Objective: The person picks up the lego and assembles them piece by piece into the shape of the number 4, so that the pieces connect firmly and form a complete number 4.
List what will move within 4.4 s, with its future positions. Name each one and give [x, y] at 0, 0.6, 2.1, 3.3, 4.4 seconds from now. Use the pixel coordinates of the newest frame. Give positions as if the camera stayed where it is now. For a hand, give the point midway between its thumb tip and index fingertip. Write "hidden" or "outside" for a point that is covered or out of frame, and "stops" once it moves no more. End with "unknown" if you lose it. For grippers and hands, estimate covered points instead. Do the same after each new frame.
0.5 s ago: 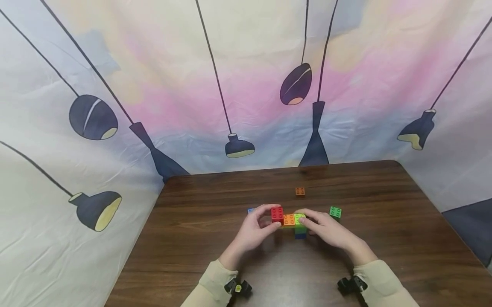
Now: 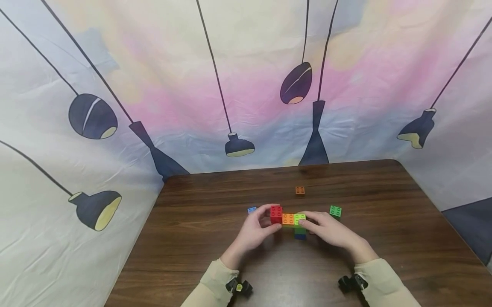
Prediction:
green lego brick: [335, 211] [335, 211] [335, 211] [335, 212] [318, 207]
right hand: [292, 220] [292, 219] [328, 212] [329, 216] [310, 210]

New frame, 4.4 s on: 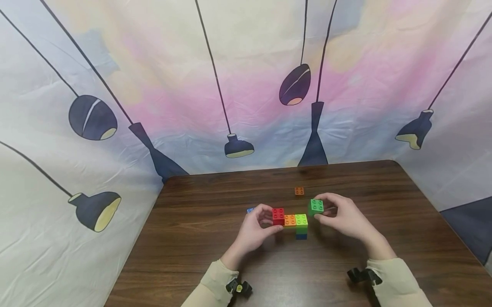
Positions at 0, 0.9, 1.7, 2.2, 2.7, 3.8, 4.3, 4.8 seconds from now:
green lego brick: [317, 207] [304, 214] stops
right hand: [309, 211] [297, 218] [296, 219] [296, 219] [296, 219] [296, 220] stops

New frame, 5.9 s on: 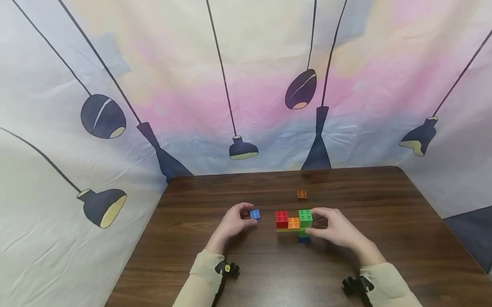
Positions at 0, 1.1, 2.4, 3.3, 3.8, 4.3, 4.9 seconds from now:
light blue lego brick: [254, 214] [255, 216] [273, 208] [280, 213] stops
left hand: [250, 215] [251, 217] [269, 209] [278, 215] stops

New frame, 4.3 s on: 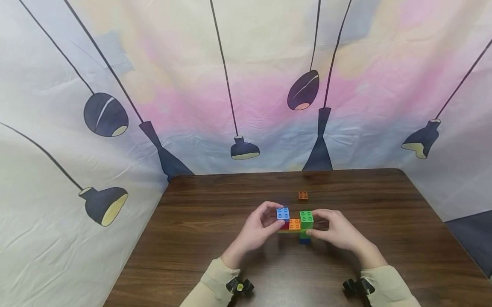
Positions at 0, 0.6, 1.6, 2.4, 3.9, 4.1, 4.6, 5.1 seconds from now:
right hand: [300, 227] [300, 227] [300, 227] [310, 229] [298, 197] [298, 198] [301, 198] [305, 201]

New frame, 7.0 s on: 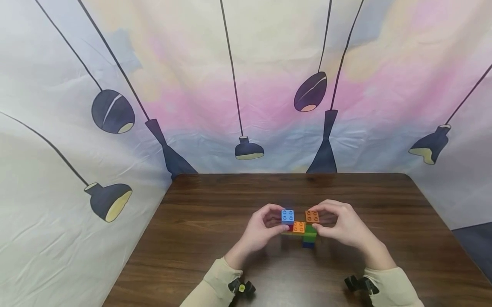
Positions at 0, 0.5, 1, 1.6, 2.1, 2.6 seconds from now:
multicolored lego assembly: [300, 229] [300, 230] [301, 230] [300, 229] [294, 220] [290, 218]
green lego brick: [310, 229] [310, 229] [312, 229] [312, 228] [304, 211] [298, 207]
light blue lego brick: [288, 217] [287, 218] [289, 218] [288, 216] [280, 202] [277, 197]
brown lego brick: [312, 217] [312, 218] [314, 218] [313, 217] [302, 200] [296, 197]
left hand: [281, 220] [281, 221] [282, 221] [281, 219] [273, 210] [270, 212]
right hand: [306, 222] [302, 219] [305, 221] [302, 234] [298, 221] [295, 217]

